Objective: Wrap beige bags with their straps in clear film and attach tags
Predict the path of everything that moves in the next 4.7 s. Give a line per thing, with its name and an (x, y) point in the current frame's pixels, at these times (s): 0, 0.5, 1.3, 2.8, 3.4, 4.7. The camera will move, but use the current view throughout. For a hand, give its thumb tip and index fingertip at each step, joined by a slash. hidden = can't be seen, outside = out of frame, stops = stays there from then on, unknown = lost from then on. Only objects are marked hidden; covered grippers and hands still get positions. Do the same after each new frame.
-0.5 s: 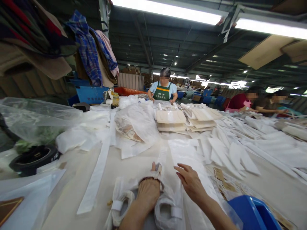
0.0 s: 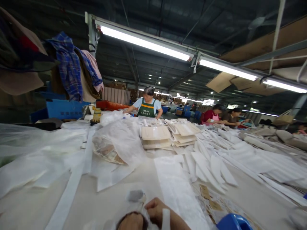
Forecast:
beige bag with coiled straps: (144, 225) outside outside outside outside outside
clear film strip: (166, 218) outside outside outside outside hidden
right hand: (139, 208)/(143, 220) outside outside unknown

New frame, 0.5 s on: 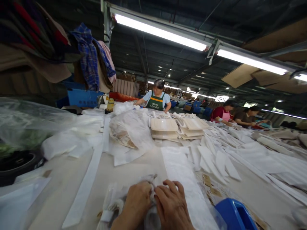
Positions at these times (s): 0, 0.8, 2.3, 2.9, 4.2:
beige bag with coiled straps: (146, 222) outside outside outside outside
clear film strip: (153, 195) (144, 198) outside outside outside
right hand: (160, 196)/(154, 195) (147, 209)/(139, 216) outside outside outside

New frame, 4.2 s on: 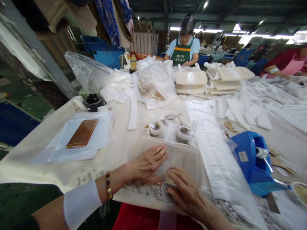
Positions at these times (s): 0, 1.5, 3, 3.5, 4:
clear film strip: (166, 160) (168, 162) hidden hidden (168, 182)
left hand: (162, 185)/(168, 156) (160, 174)/(171, 154) unknown
right hand: (172, 187)/(165, 174) (156, 212)/(150, 212) unknown

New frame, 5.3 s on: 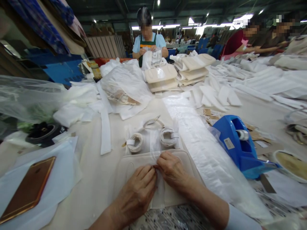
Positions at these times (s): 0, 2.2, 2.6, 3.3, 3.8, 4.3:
clear film strip: (156, 163) (155, 164) (153, 164) (153, 158) (156, 166) (156, 166)
left hand: (154, 184)/(159, 176) (160, 193)/(160, 175) (161, 193)/(160, 176) (160, 192)/(157, 179) (159, 193)/(162, 181) (157, 191)/(160, 179)
right hand: (157, 164)/(159, 168) (197, 192)/(201, 205) (157, 152)/(156, 155) (169, 184)/(152, 176) (266, 148)/(263, 151) unknown

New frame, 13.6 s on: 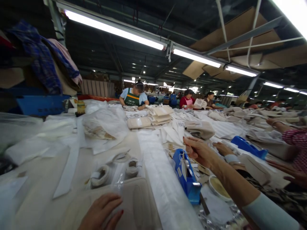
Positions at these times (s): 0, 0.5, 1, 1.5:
brown paper tag with string: (184, 169) (154, 198) (135, 214) (118, 206)
left hand: (119, 215)/(123, 201) (162, 205)/(154, 182) (137, 199)/(135, 197) (125, 192)/(130, 192)
right hand: (183, 139)/(187, 144) (151, 162)/(157, 170) (148, 170)/(155, 179) (145, 177)/(151, 186)

